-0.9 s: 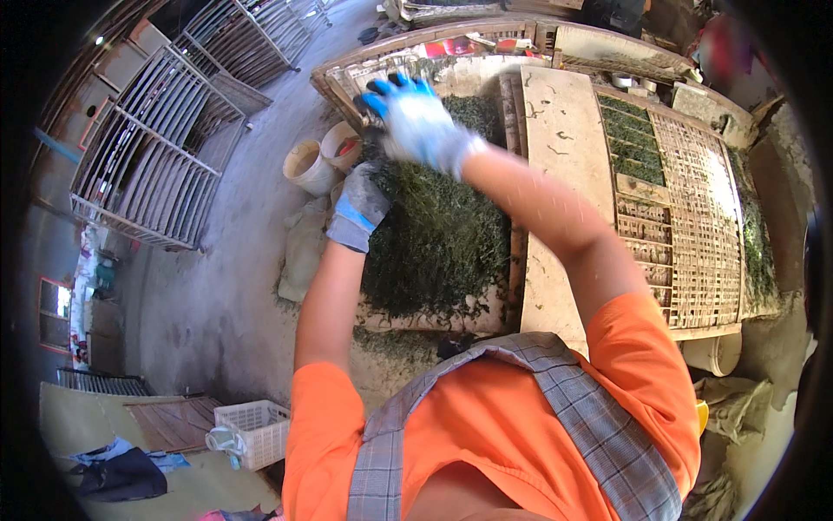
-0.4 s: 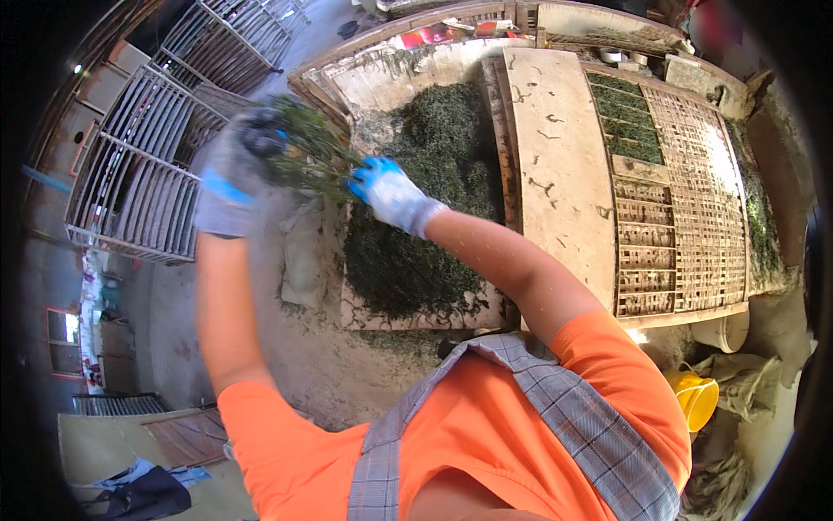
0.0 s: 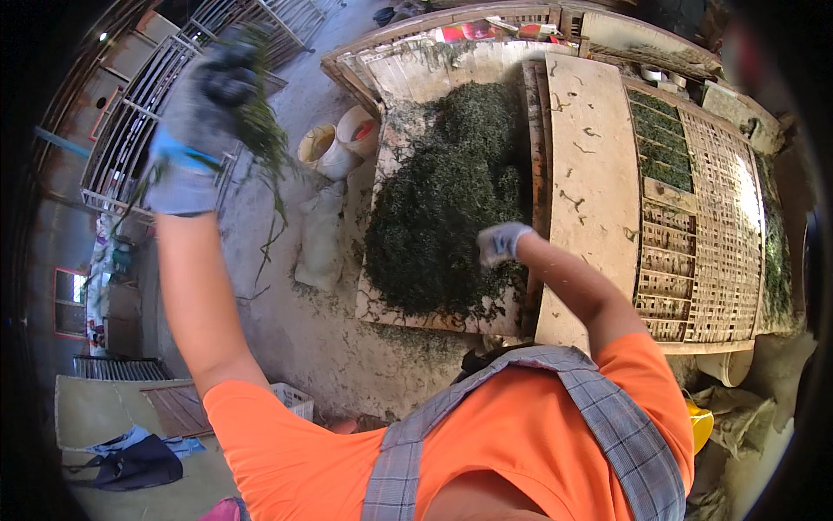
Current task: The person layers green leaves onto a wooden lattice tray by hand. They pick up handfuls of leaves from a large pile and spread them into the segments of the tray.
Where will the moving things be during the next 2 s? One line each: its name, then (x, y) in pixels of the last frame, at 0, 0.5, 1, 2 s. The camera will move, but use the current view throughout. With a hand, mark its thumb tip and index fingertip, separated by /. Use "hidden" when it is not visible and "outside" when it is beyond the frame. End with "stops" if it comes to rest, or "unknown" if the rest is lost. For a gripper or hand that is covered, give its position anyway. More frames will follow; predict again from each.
handful of green leaves: (258, 120) (616, 230) (678, 227) (653, 221)
left hand: (219, 54)/(240, 39) (623, 234)/(619, 239) (634, 227)/(628, 225) (602, 168)/(601, 154)
right hand: (486, 264)/(492, 264) (636, 195)/(610, 180) (718, 239)/(720, 241) (702, 252)/(694, 242)

